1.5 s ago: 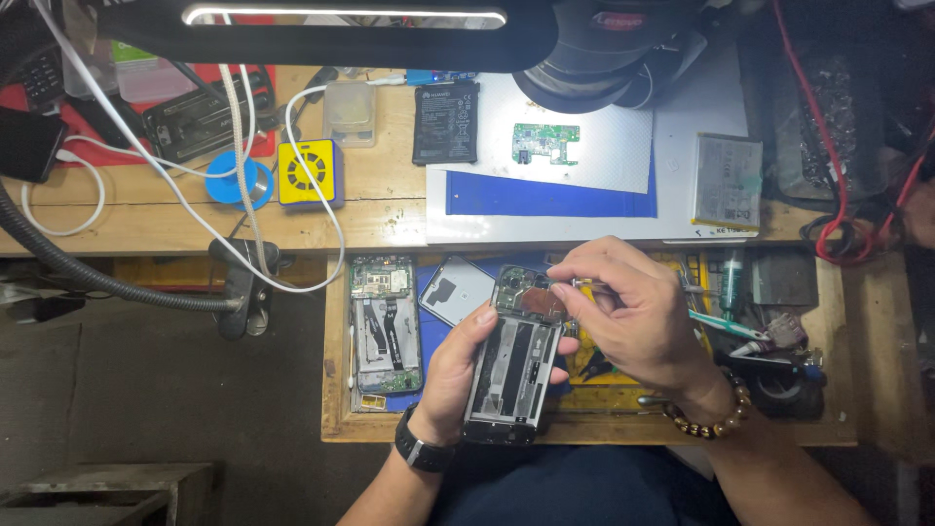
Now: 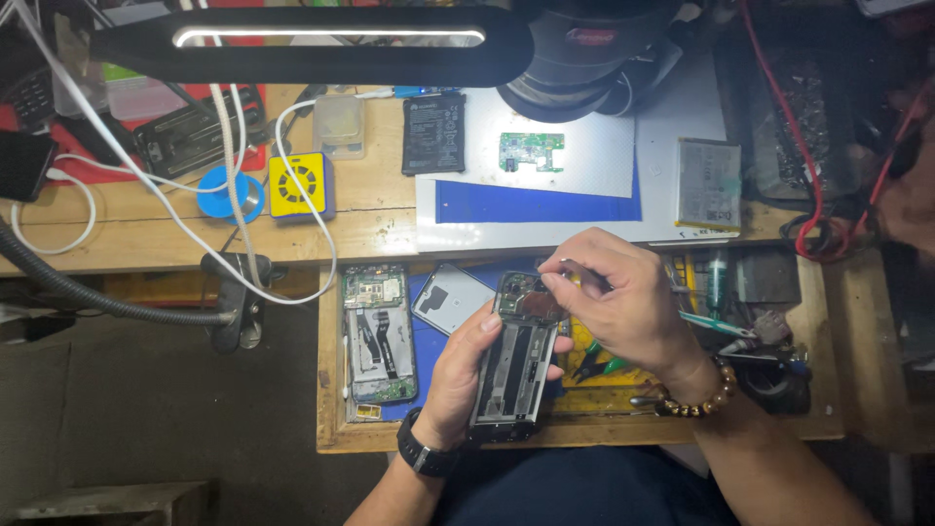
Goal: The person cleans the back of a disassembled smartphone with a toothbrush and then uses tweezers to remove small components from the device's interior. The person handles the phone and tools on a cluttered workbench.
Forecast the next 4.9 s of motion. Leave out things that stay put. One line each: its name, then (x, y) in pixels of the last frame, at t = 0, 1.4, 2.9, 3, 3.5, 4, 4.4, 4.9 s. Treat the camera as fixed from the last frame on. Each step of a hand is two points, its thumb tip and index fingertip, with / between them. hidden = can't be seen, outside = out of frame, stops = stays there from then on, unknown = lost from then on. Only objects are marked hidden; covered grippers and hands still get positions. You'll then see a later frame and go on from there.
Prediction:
disassembled smartphone with copper shield: (516, 358) (501, 359) (509, 363) (509, 364) (509, 365) (513, 330) stops
metal tweezers: (581, 275) (568, 262) (575, 260) (574, 263) (575, 266) (601, 274) (589, 269) (581, 268)
left hand: (491, 313)/(537, 296) (482, 314)/(526, 300) (486, 306)/(544, 312) (487, 312)/(537, 310) (488, 313)/(535, 302) (552, 343)/(509, 285) (548, 347)/(513, 289) (549, 347)/(517, 291)
right hand: (547, 280)/(547, 271) (534, 285)/(530, 282) (540, 288)/(538, 287) (540, 289)/(540, 289) (539, 288)/(540, 286) (580, 278)/(551, 282) (557, 285)/(542, 280) (546, 288)/(543, 281)

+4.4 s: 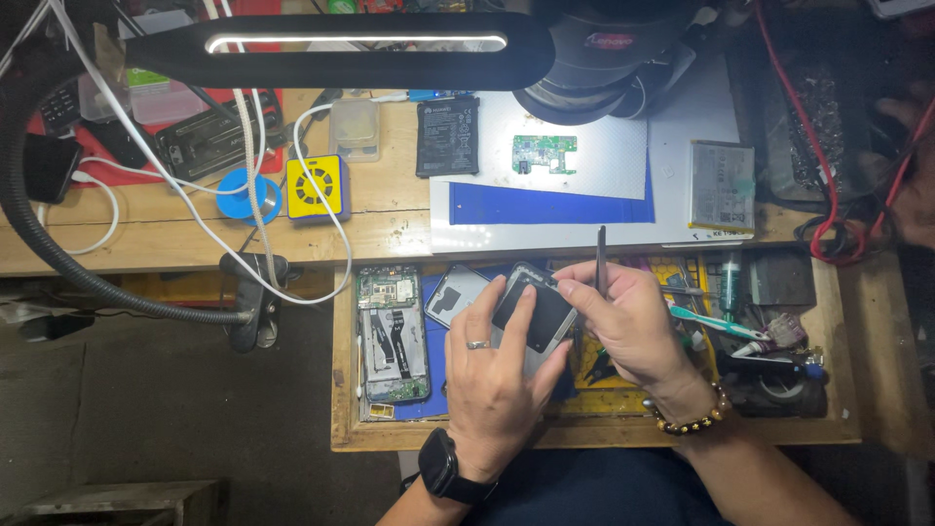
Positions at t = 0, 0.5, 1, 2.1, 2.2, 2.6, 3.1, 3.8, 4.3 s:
disassembled smartphone with copper shield: (526, 332) (527, 332) (526, 333) (504, 346) (502, 342) (503, 330) stops
metal tweezers: (600, 270) (593, 269) (591, 266) (609, 258) (635, 243) (636, 234) (530, 276) (526, 254) (542, 252)
left hand: (560, 348)/(525, 290) (561, 347)/(529, 292) (560, 343)/(526, 287) (472, 296)/(534, 290) (470, 292)/(531, 283) (473, 283)/(533, 274) stops
right hand: (568, 286)/(554, 282) (558, 289)/(554, 282) (557, 295)/(552, 278) (592, 258)/(563, 272) (612, 247)/(579, 250) (589, 245)/(574, 252) (535, 270)/(509, 267) (525, 268)/(516, 253) (526, 267)/(515, 248)

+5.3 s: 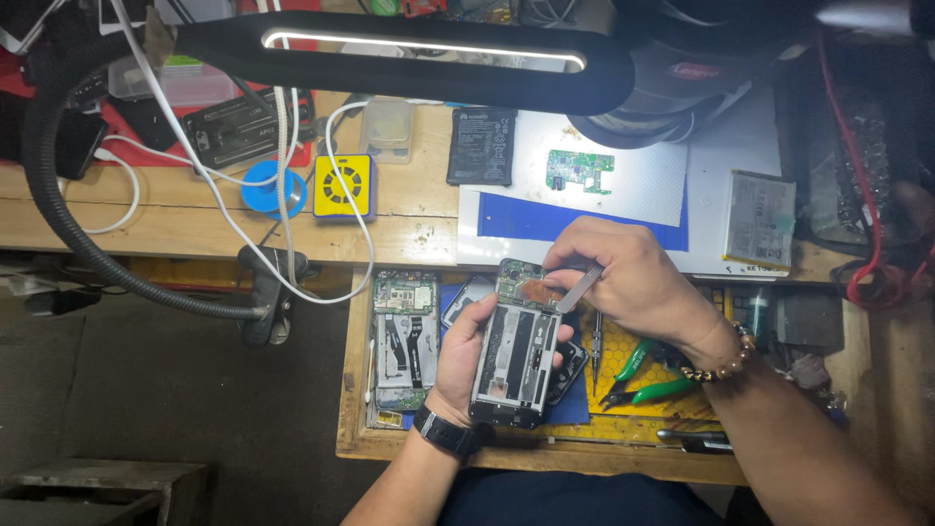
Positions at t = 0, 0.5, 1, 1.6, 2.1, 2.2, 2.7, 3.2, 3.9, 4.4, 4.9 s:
disassembled smartphone with copper shield: (517, 343) (518, 343) (517, 342) (516, 342) (517, 342) (518, 342) (518, 342) (519, 342) (525, 343) (540, 349) (544, 349)
metal tweezers: (581, 286) (566, 265) (566, 276) (570, 286) (566, 309) (573, 316) (575, 314) (582, 322) (579, 319) (591, 320) (597, 291)
left hand: (490, 294)/(546, 293) (491, 292)/(551, 285) (490, 293)/(545, 285) (488, 293)/(546, 288) (492, 295)/(551, 295) (490, 294)/(546, 293) (489, 293)/(548, 289) (492, 294)/(550, 292) (493, 297)/(551, 295) (534, 318)/(547, 284) (542, 323)/(554, 292)

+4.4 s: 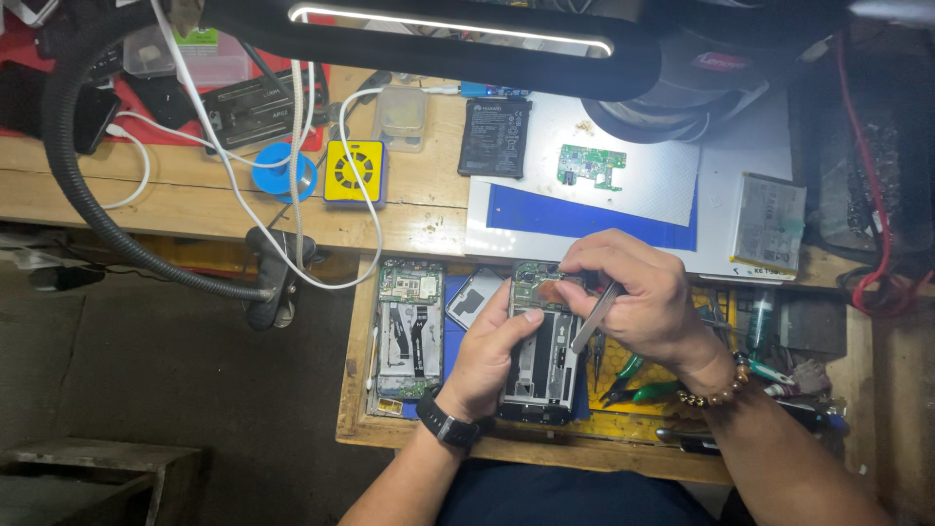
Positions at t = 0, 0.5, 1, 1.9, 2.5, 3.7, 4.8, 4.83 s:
disassembled smartphone with copper shield: (542, 343) (546, 344) (550, 346) (543, 343) (529, 334) stops
metal tweezers: (596, 316) (603, 287) (586, 279) (625, 236) (686, 273) (606, 315) stops
left hand: (538, 312)/(552, 279) (546, 317)/(559, 287) (546, 320)/(557, 279) (536, 313)/(552, 271) (520, 302)/(538, 272) (513, 301)/(527, 272) stops
right hand: (561, 286)/(569, 263) (567, 276)/(565, 260) (560, 277)/(562, 263) (603, 250)/(591, 243) (664, 280)/(657, 261) (578, 312)/(577, 293) (578, 300)/(583, 294) (577, 300)/(583, 294)

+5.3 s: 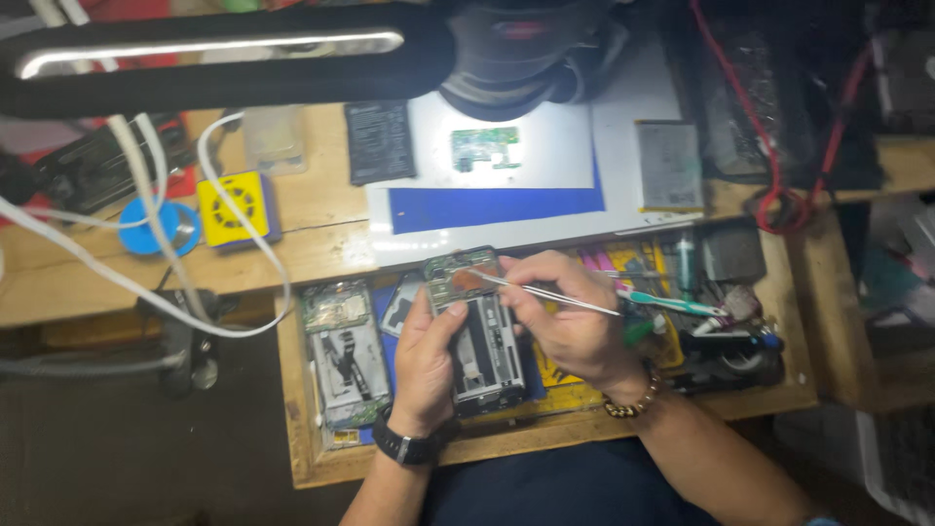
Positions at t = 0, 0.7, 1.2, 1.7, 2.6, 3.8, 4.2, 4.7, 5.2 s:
disassembled smartphone with copper shield: (476, 332) (489, 334) (489, 333) (486, 333) (486, 334) (488, 335) (496, 338) stops
metal tweezers: (544, 292) (553, 296) (550, 292) (541, 290) (538, 293) (619, 290) (532, 255) (531, 259) (527, 253)
left hand: (458, 304)/(467, 276) (476, 306)/(482, 274) (474, 304)/(483, 276) (472, 304)/(484, 275) (470, 307)/(480, 276) (472, 305)/(489, 272) (481, 308)/(500, 277) (483, 309)/(502, 280) (490, 311)/(501, 277)
right hand: (513, 289)/(513, 282) (511, 287)/(513, 274) (513, 284)/(517, 271) (503, 283)/(511, 272) (500, 287)/(502, 271) (585, 262)/(571, 276) (511, 264)/(486, 246) (502, 273)/(489, 261) (494, 267)/(490, 257)

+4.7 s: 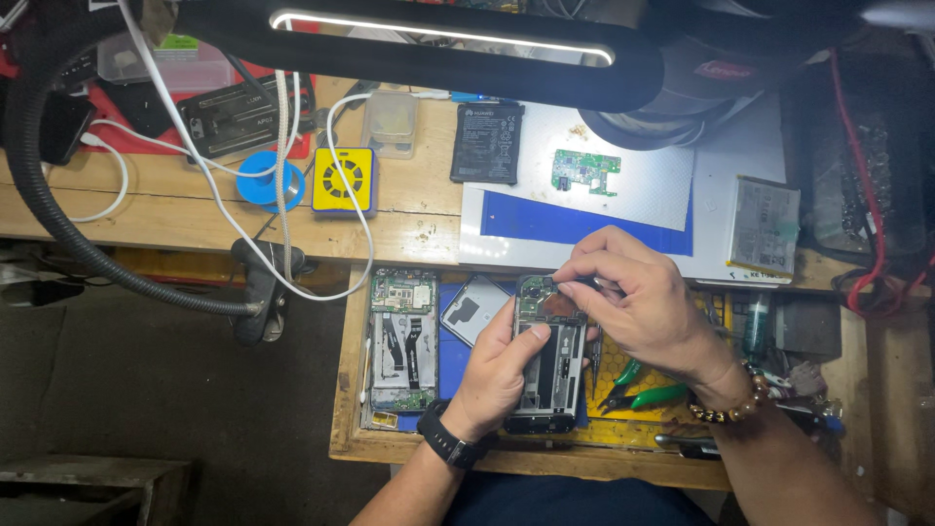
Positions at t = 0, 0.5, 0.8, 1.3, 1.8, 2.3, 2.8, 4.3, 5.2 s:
disassembled smartphone with copper shield: (548, 354) (547, 354) (546, 354) (548, 354) (548, 356) (546, 363) (545, 376) stops
metal tweezers: (602, 283) (599, 276) (601, 259) (598, 249) (589, 259) (589, 269) (587, 280) (599, 285) (595, 281)
left hand: (541, 322)/(564, 298) (547, 325)/(562, 295) (542, 322)/(563, 295) (542, 323)/(562, 295) (541, 325)/(564, 297) (544, 316)/(558, 290) (548, 314)/(554, 316) (553, 323)/(553, 328) (546, 317)/(549, 320)
right hand: (570, 291)/(559, 276) (563, 283)/(560, 272) (562, 280)/(564, 272) (562, 270)/(562, 267) (561, 277)/(561, 274) (556, 287)/(554, 284) (556, 299)/(551, 301) (561, 320)/(559, 307) (555, 310)/(548, 300)

